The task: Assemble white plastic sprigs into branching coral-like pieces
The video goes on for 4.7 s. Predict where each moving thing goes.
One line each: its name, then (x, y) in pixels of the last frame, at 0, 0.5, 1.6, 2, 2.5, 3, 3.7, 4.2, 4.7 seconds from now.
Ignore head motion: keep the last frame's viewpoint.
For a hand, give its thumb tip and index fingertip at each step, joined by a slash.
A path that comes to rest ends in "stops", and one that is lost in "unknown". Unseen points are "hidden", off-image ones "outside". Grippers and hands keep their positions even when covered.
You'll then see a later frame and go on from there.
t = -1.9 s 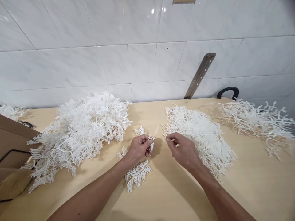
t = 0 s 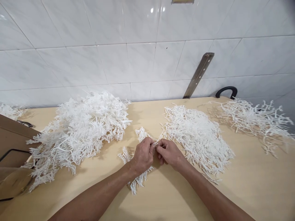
left hand: (153, 145)/(153, 149) (152, 143)/(151, 149) (155, 141)/(151, 148) (154, 139)/(150, 147) (154, 142)/(150, 148) (153, 145)/(153, 149) (155, 141)/(153, 147) stops
right hand: (159, 151)/(158, 151) (154, 146)/(156, 151) (164, 140)/(167, 142) (155, 144)/(157, 148) (155, 148)/(155, 151) (155, 148)/(156, 153) (157, 141)/(157, 147) (154, 145)/(155, 148) (156, 148)/(157, 151)

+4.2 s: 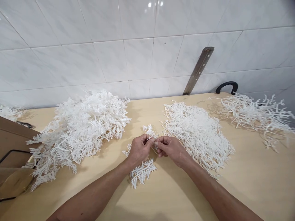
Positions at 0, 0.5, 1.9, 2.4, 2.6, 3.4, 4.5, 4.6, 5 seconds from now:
small white plastic sprig: hidden hidden hidden hidden (161, 144) (157, 147) (156, 145) (157, 144) (190, 127)
right hand: (154, 142)/(155, 146) (156, 145)/(156, 148) (155, 143)/(157, 147) (156, 141)/(159, 143) (159, 141)/(162, 142) (155, 145)/(158, 147) (153, 142)/(157, 147) (155, 141)/(159, 145) (186, 129)/(186, 127)

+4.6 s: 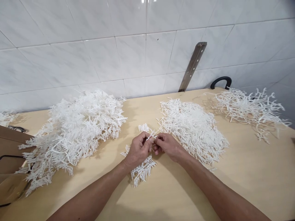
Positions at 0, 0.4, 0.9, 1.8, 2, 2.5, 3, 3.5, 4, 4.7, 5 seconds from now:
white plastic branching piece: (141, 156) (138, 155) (136, 151) (138, 152) (138, 150) (137, 147) (137, 147) (138, 146) (139, 141) (135, 140) (136, 142)
small white plastic sprig: (153, 142) (185, 124) hidden hidden hidden hidden hidden hidden hidden hidden hidden
left hand: (153, 138)/(150, 143) (151, 138)/(149, 143) (150, 142)/(153, 145) (151, 141)/(153, 144) (151, 139)/(152, 142) (141, 133)/(139, 135) (138, 134)/(141, 130) (145, 133)/(145, 131) (148, 128)/(147, 127) (146, 120)/(142, 118) (148, 124)/(145, 120)
right hand: (151, 139)/(155, 143) (181, 126)/(181, 124) (166, 130)/(164, 131) (162, 132)/(159, 128) (157, 137)/(153, 137) (158, 137)/(156, 138) (156, 140)/(151, 140) (154, 141)/(151, 141) (155, 141)/(150, 143) (152, 142)/(148, 143) (158, 121)/(157, 124)

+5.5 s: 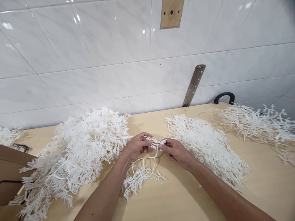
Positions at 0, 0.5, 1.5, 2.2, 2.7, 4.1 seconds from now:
white plastic branching piece: (145, 166) (144, 165) (145, 164) (151, 158) (151, 150) (151, 153)
left hand: (155, 143)/(152, 138) (154, 140)/(151, 137) (152, 136)/(150, 138) (171, 153)/(170, 150) (160, 137)/(158, 142) (159, 142)/(155, 146)
right hand: (158, 146)/(161, 148) (160, 143)/(161, 147) (160, 146)/(163, 149) (165, 137)/(166, 141) (160, 141)/(162, 145) (163, 138)/(159, 139)

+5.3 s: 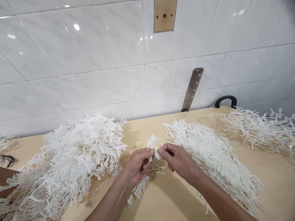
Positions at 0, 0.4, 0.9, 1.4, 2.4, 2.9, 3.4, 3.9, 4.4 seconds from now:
white plastic branching piece: (147, 167) (146, 168) (147, 171) (146, 173) (146, 174) (147, 173) (147, 172) (148, 174) (147, 175)
left hand: (155, 151)/(151, 157) (155, 153)/(149, 158) (159, 155)/(151, 161) (158, 156)/(150, 162) (161, 161)/(149, 164) (159, 160)/(152, 163) (161, 161)/(154, 165) (164, 161)/(153, 164) (164, 161)/(153, 164)
right hand: (158, 149)/(163, 158) (159, 153)/(163, 159) (158, 156)/(159, 160) (158, 157)/(160, 163) (159, 160)/(159, 162) stops

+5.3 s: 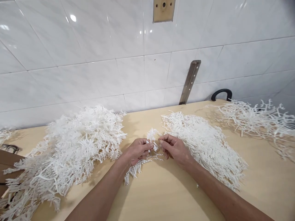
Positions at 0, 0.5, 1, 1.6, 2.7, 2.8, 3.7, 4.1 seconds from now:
right hand: (159, 141)/(159, 142) (157, 146)/(156, 148) (158, 147)/(157, 149) (166, 139)/(166, 140) (157, 148)/(156, 149) (157, 148)/(156, 150) (156, 150)/(157, 153) (156, 149)/(157, 153)

